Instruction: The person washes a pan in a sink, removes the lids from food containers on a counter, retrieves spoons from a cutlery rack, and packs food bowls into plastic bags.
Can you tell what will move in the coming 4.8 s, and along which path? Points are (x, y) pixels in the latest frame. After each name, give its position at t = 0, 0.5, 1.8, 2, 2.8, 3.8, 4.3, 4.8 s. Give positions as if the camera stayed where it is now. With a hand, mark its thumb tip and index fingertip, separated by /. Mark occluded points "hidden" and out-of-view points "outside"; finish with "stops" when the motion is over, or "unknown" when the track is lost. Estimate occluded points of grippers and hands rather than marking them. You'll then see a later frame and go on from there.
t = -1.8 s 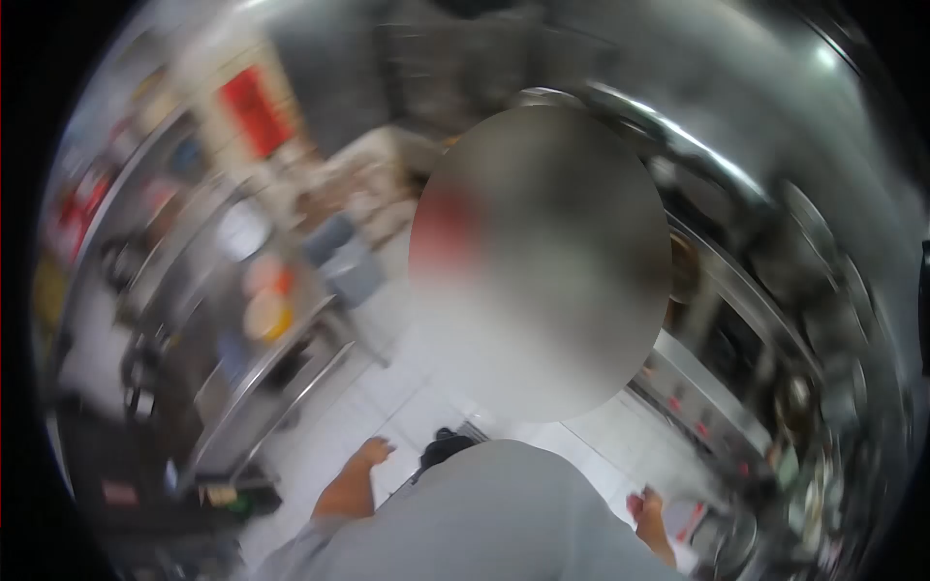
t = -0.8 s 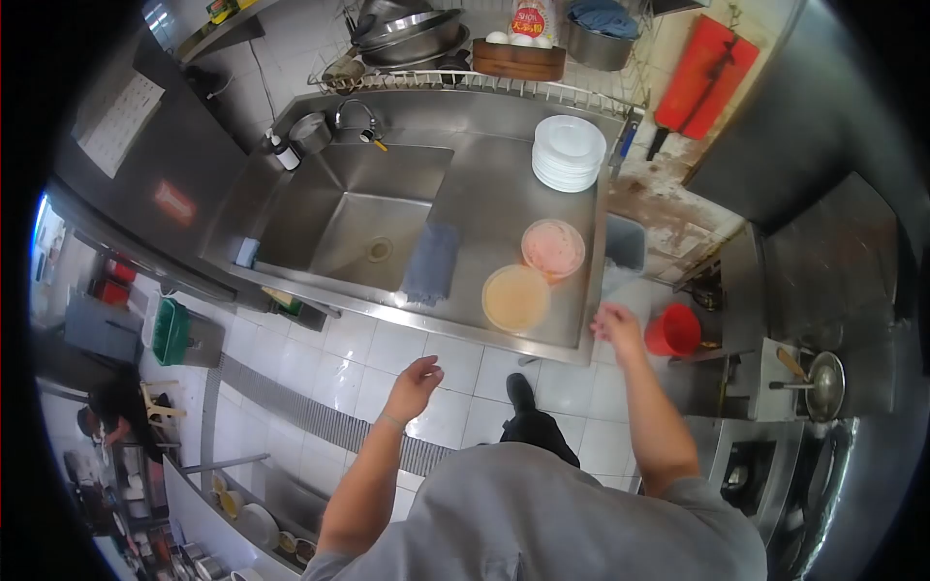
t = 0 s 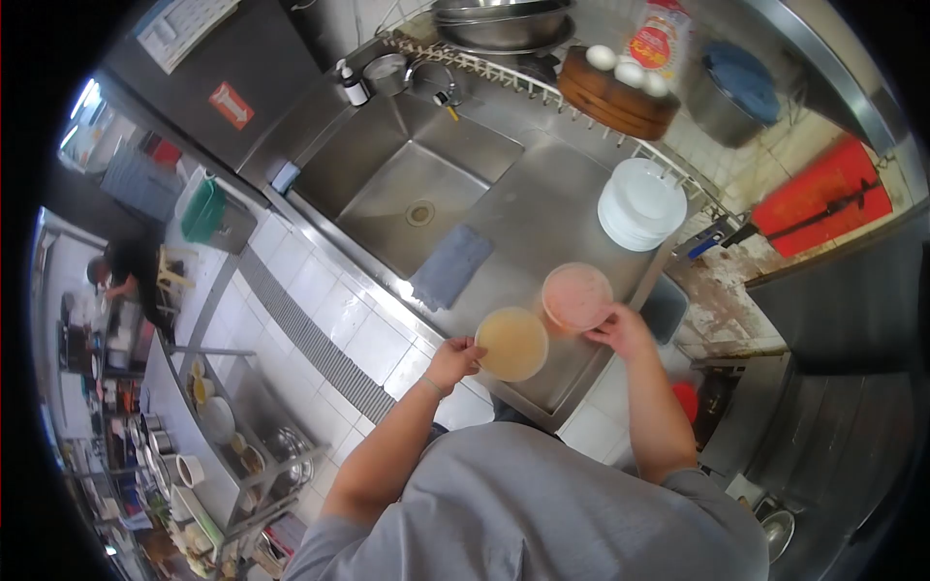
plastic tub of yellow sauce: (510, 344) (424, 343) outside outside outside outside outside outside
plastic tub of orange-red sauce: (574, 301) (562, 242) (252, 532) (251, 562) outside outside (196, 562) (195, 561)
round translucent plastic lid: (511, 343) (423, 342) outside outside outside outside outside outside
round translucent plastic lid: (577, 296) (568, 237) (246, 536) (246, 566) outside outside (192, 565) (191, 565)
left hand: (482, 345)/(482, 349) (397, 361)/(396, 366) outside outside outside outside outside outside
right hand: (607, 302)/(601, 298) (607, 248)/(598, 241) (239, 525)/(242, 523) (237, 558)/(241, 556) outside outside (197, 567)/(200, 562) outside/(200, 580)

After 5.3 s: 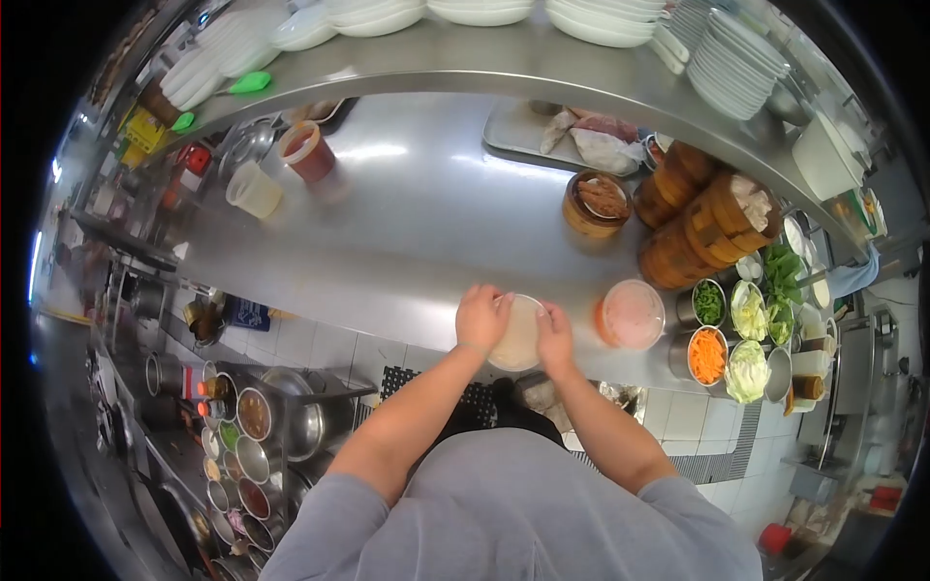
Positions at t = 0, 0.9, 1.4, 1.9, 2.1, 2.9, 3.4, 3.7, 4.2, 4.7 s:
plastic tub of yellow sauce: (517, 333) (514, 324) (510, 317) (511, 304) (511, 304) (503, 301) (542, 302) (546, 303) (588, 271) (613, 250)
plastic tub of orange-red sauce: (628, 315) (628, 315) (628, 315) (628, 315) (628, 315) (628, 315) (628, 315) (628, 315) (636, 317) (628, 336)
round translucent plastic lid: (517, 330) (514, 322) (509, 314) (526, 339) (544, 369) (544, 374) (533, 340) hidden hidden hidden
round translucent plastic lid: (634, 314) (634, 314) (634, 314) (634, 314) (634, 314) (634, 314) (634, 314) (634, 314) (640, 315) (632, 334)
left hand: (510, 293)/(498, 295) (482, 322)/(479, 310) (477, 324)/(470, 314) (491, 336)/(491, 324) (499, 363)/(505, 355) (465, 311)/(463, 320) (504, 310)/(501, 316) (517, 311)/(513, 321) (558, 276)/(555, 285) (586, 249)/(584, 257)
right hand: (539, 308)/(537, 304) (551, 313)/(549, 309) (545, 315)/(549, 309) (559, 333)/(555, 324) (579, 351)/(565, 342) (573, 359)/(570, 359) (569, 329)/(571, 322) (605, 358)/(614, 344) (632, 348)/(645, 339) (630, 366)/(642, 360)

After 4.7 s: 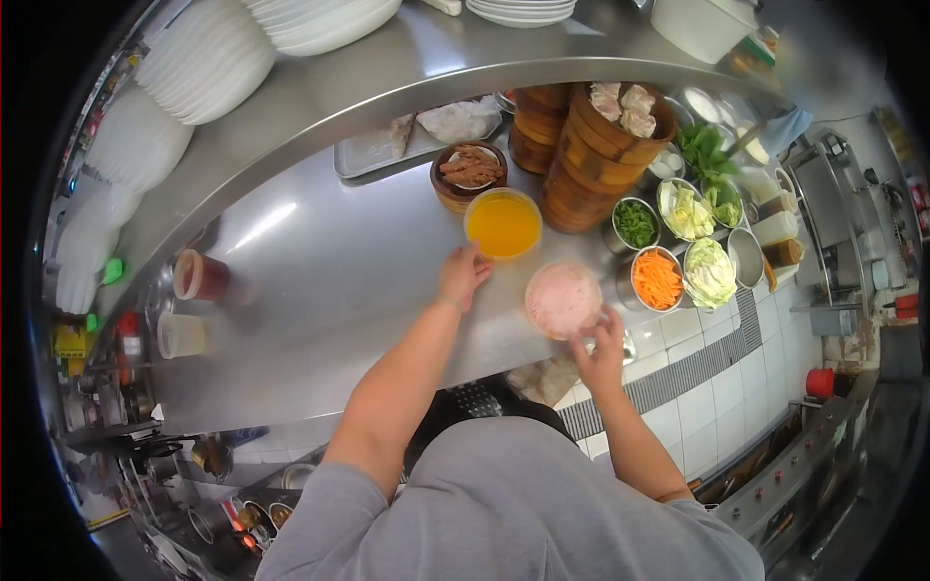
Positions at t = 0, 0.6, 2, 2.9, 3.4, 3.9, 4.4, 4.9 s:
plastic tub of orange-red sauce: (562, 301) (523, 319) (503, 331) (502, 340) (499, 335) (500, 333) (496, 332) (451, 310)
round translucent plastic lid: (564, 299) (522, 317) (502, 327) (502, 333) (499, 327) (521, 359) (388, 389) (371, 405)
left hand: (475, 239)/(480, 245) (505, 291)/(495, 291) (476, 335)/(465, 325) (472, 338)/(464, 326) (467, 339)/(457, 330) (482, 374)/(475, 364) (368, 413)/(358, 413) (354, 433)/(344, 435)
right hand: (574, 335)/(584, 324) (556, 314)/(561, 299) (535, 334)/(541, 330) (534, 323)/(537, 319) (533, 329)/(538, 324) (547, 328)/(544, 335) (534, 323)/(533, 327) (498, 304)/(498, 309)

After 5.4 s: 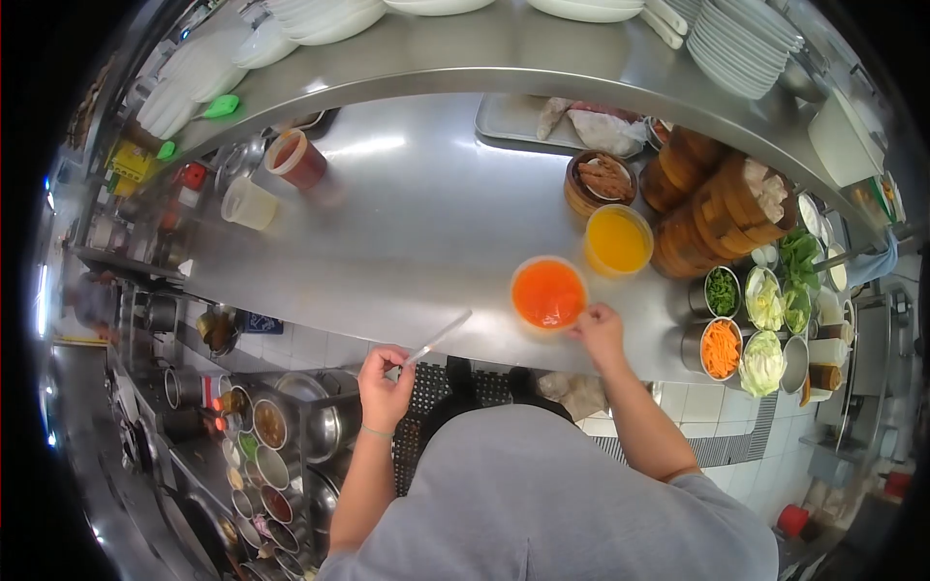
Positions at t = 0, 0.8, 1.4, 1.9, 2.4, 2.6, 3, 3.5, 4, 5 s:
plastic tub of orange-red sauce: (548, 295) (529, 252) (527, 254) (541, 222) (563, 230) (563, 230) (563, 230) (563, 230) (563, 230) hidden
round translucent plastic lid: (436, 338) (424, 344) (420, 342) (426, 343) (458, 329) (499, 331) (545, 400) (606, 489) (662, 536) (736, 557)
left hand: (409, 361)/(399, 358) (401, 369)/(390, 366) (396, 369)/(385, 366) (400, 369)/(388, 367) (423, 351)/(417, 348) (459, 350)/(457, 350) (500, 391)/(507, 389) (572, 459)/(576, 451) (573, 459)/(571, 447) (776, 450)/(777, 445)
right hand: (582, 309)/(579, 311) (562, 273)/(562, 267) (553, 271)/(550, 273) (558, 238)/(555, 236) (569, 279)/(561, 281) (553, 341)/(536, 344) (577, 429)/(572, 421) (623, 517)/(617, 512) (660, 558)/(660, 553) (727, 570)/(726, 567)

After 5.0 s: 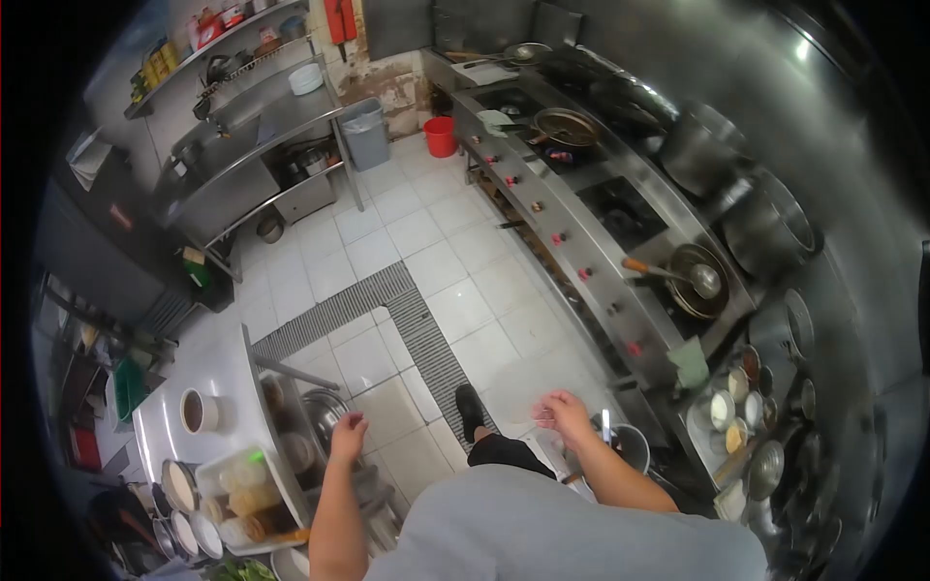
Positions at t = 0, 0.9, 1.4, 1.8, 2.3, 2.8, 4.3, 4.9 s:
round translucent plastic lid: (520, 392) (398, 187) (370, 141) (355, 99) (357, 91) hidden hidden hidden
left hand: (364, 422)/(360, 416) (318, 351)/(318, 353) (293, 286)/(292, 291) (307, 312)/(309, 314) (261, 202)/(261, 206) (321, 216)/(323, 227) (288, 271)/(296, 273) (241, 335)/(249, 341)
right hand: (545, 395)/(541, 395) (413, 187)/(413, 190) (380, 134)/(380, 137) (365, 97)/(366, 99) (365, 89)/(365, 90) (310, 90)/(309, 90) (247, 198)/(247, 202) (177, 276)/(177, 279)

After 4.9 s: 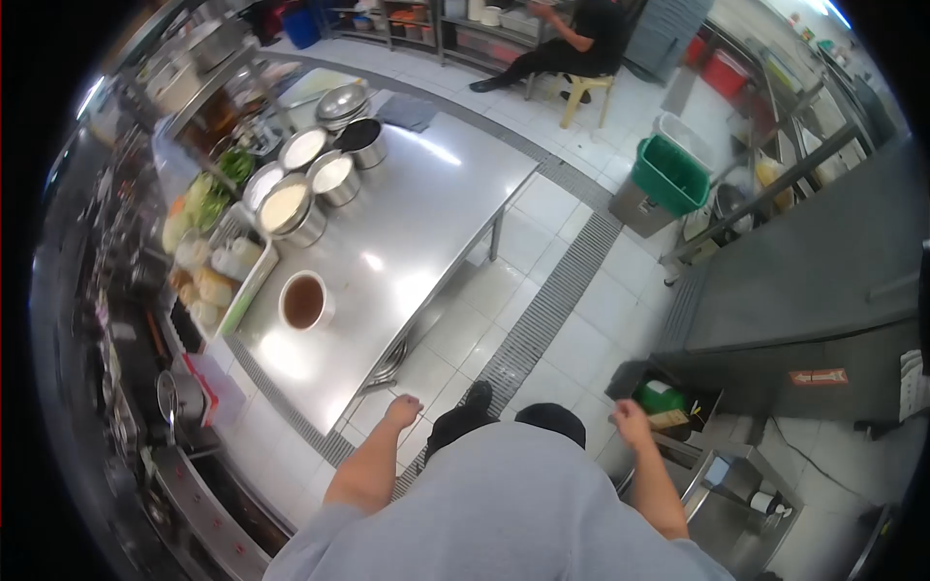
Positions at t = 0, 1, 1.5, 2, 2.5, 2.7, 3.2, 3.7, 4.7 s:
left hand: (423, 407)/(417, 403) (567, 175)/(562, 173) (557, 129)/(550, 133) (528, 124)/(527, 128) (605, 55)/(600, 57) (637, 46)/(634, 48) (651, 16)/(650, 16) outside outside
right hand: (614, 410)/(619, 403) (676, 215)/(676, 217) (676, 285)/(674, 291) (692, 124)/(691, 127) (674, 145)/(674, 149) (690, 138)/(689, 141) (706, 79)/(705, 82) (702, 95)/(701, 99) (625, 22)/(623, 22)

